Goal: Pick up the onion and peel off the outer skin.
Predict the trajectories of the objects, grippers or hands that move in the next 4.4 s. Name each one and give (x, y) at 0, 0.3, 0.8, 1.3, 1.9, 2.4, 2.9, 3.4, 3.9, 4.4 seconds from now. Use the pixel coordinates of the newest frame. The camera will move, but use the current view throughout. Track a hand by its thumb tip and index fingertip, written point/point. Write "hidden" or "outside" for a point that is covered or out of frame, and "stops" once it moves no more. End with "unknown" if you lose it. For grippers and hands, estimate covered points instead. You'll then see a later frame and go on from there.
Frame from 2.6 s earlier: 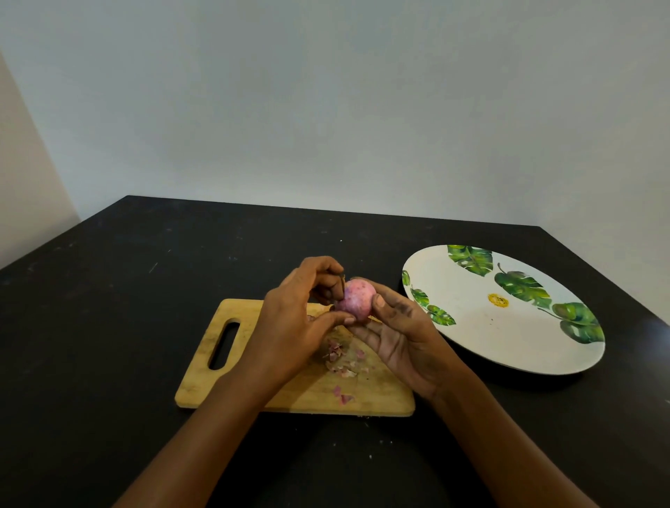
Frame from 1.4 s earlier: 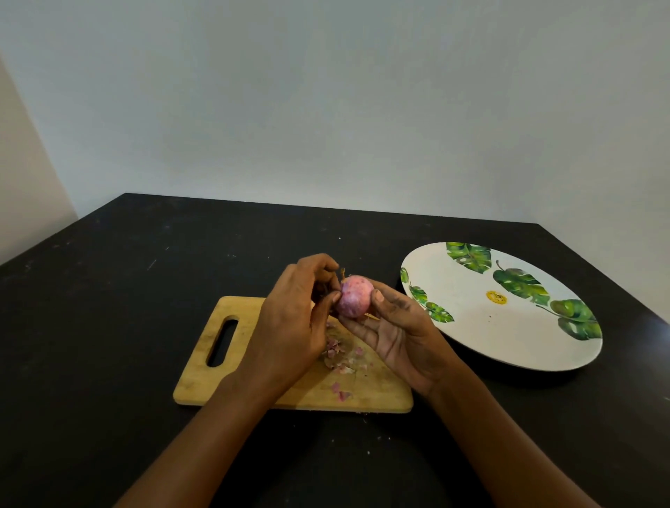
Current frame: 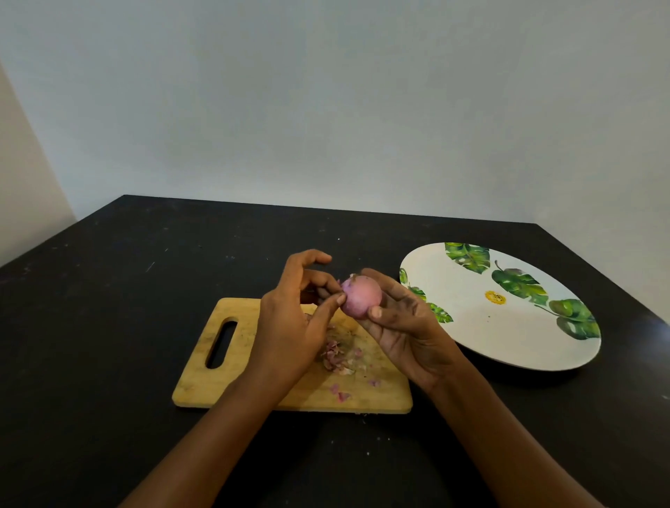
left hand: (344, 295)/(334, 258) (355, 305)/(329, 258) (351, 301)/(322, 253) (343, 298)/(326, 262) (341, 308)/(349, 307) (354, 300)/(348, 270) (348, 303)/(332, 271) (341, 303)/(332, 268) (339, 298)/(318, 265) (366, 307)/(344, 270)
right hand: (369, 320)/(352, 275) (366, 317)/(353, 274) (363, 316)/(351, 275) (363, 316)/(353, 274) (373, 297)/(358, 271) (375, 296)/(354, 269) (365, 305)/(352, 271) (363, 306)/(352, 271) (363, 308)/(352, 273) (374, 290)/(356, 270)

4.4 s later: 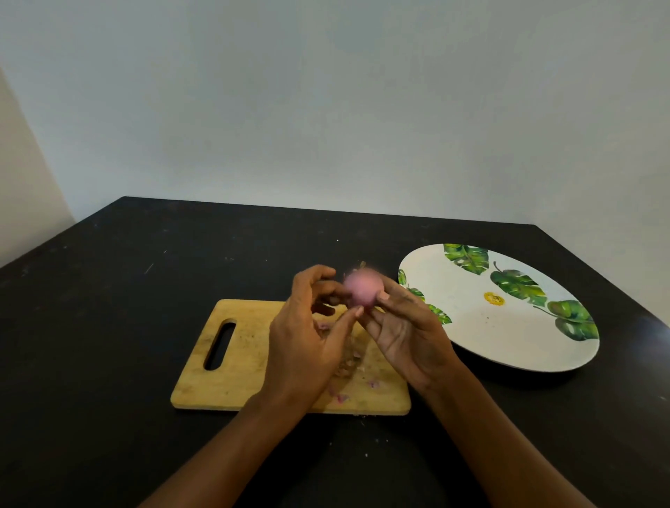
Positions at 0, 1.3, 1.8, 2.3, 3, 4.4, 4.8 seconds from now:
small red onion: (363, 287) (358, 297) (355, 299) (371, 282) (353, 292) (360, 292) (355, 300)
left hand: (364, 308)/(342, 271) (352, 307)/(342, 268) (342, 302)/(323, 268) (365, 318)/(365, 309) (351, 317)/(336, 263) (358, 322)/(342, 259) (347, 321)/(343, 268)
right hand: (372, 291)/(354, 272) (356, 316)/(355, 274) (352, 318)/(358, 276) (379, 294)/(377, 269) (345, 323)/(358, 274) (358, 320)/(358, 275) (349, 326)/(355, 280)

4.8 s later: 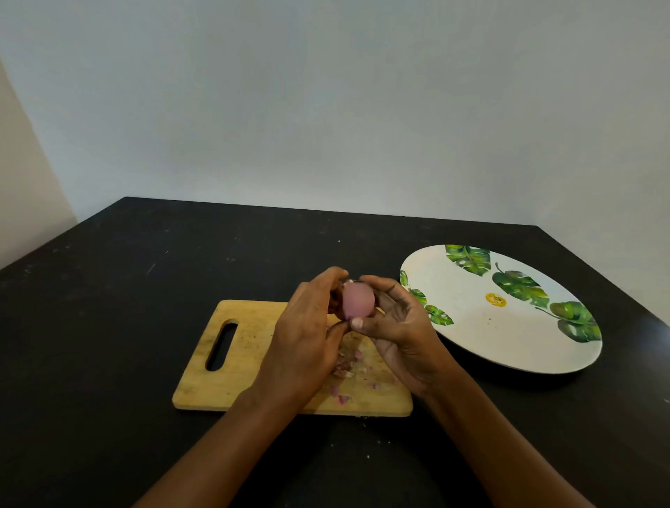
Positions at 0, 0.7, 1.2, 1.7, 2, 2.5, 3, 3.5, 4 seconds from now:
small red onion: (357, 301) (358, 298) (366, 287) (360, 301) (355, 300) (356, 299) (358, 292) (360, 296) (356, 298)
left hand: (348, 322)/(345, 269) (352, 321)/(349, 285) (338, 285)/(317, 237) (364, 312)/(347, 268) (346, 300)/(334, 275) (345, 300)/(322, 260) (316, 295)/(294, 257) (349, 304)/(334, 274) (337, 310)/(313, 266)
right hand: (351, 327)/(356, 281) (352, 324)/(356, 279) (360, 308)/(367, 274) (366, 297)/(341, 283) (353, 310)/(350, 277) (350, 322)/(351, 278) (354, 315)/(352, 274) (355, 316)/(358, 277) (350, 318)/(352, 278)

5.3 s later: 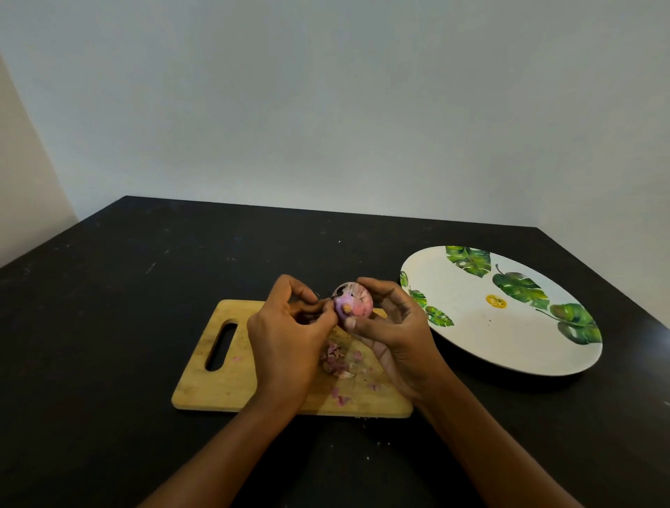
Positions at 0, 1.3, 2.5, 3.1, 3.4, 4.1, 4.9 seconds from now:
left hand: (336, 304)/(322, 298) (338, 298)/(318, 270) (310, 288)/(308, 282) (346, 304)/(325, 279) (337, 301)/(317, 283) (346, 299)/(325, 275) (336, 298)/(314, 267)
right hand: (345, 327)/(352, 285) (347, 319)/(356, 281) (363, 300)/(359, 272) (354, 312)/(361, 277) (352, 316)/(357, 279) (353, 314)/(358, 278) (347, 313)/(356, 276)

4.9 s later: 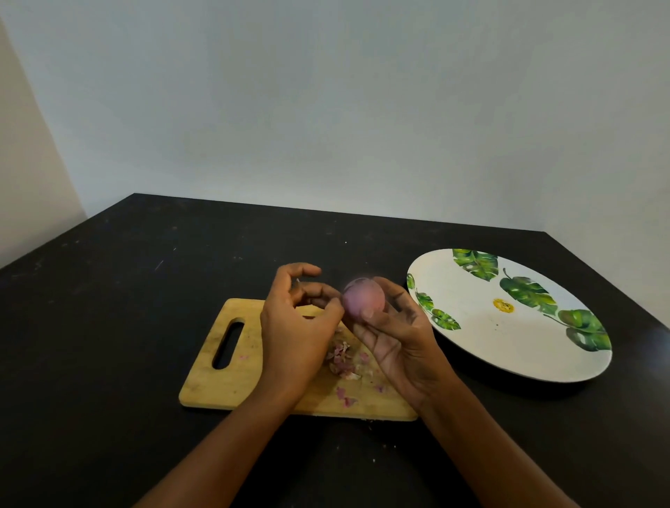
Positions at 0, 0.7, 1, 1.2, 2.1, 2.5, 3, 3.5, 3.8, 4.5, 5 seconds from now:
small red onion: (363, 300) (370, 300) (368, 302) (369, 300) (367, 304) (368, 303) (366, 306) (378, 293) (379, 291) (361, 300) (362, 299)
left hand: (344, 299)/(323, 267) (354, 312)/(352, 270) (354, 313)/(348, 282) (352, 317)/(355, 286) (357, 316)/(361, 274) (356, 312)/(354, 269) (348, 312)/(354, 274) (341, 327)/(354, 287) (340, 319)/(344, 299) (345, 298)/(320, 266) (347, 302)/(329, 283)
right hand: (355, 315)/(364, 278) (374, 314)/(358, 283) (371, 315)/(356, 288) (372, 318)/(360, 285) (370, 309)/(360, 286) (363, 306)/(362, 286) (364, 313)/(359, 287) (391, 287)/(369, 281) (393, 287)/(374, 282) (370, 314)/(359, 282) (368, 319)/(362, 281)

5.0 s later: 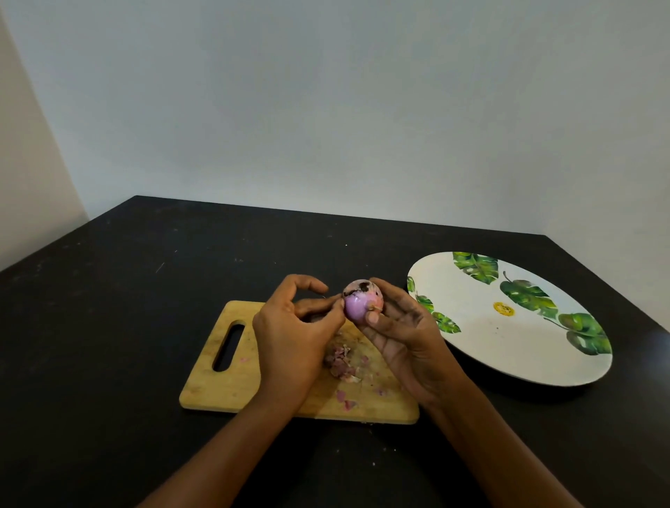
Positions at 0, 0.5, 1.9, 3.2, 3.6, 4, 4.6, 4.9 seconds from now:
left hand: (348, 305)/(330, 286) (339, 303)/(319, 284) (325, 298)/(305, 263) (325, 297)/(323, 289) (348, 294)/(327, 267) (337, 296)/(309, 260) (328, 294)/(326, 277) (351, 300)/(334, 265)
right hand: (368, 322)/(363, 284) (357, 316)/(353, 288) (384, 305)/(365, 288) (381, 302)/(370, 284) (370, 308)/(356, 283) (365, 311)/(353, 286) (370, 320)/(356, 284) (364, 317)/(358, 284)

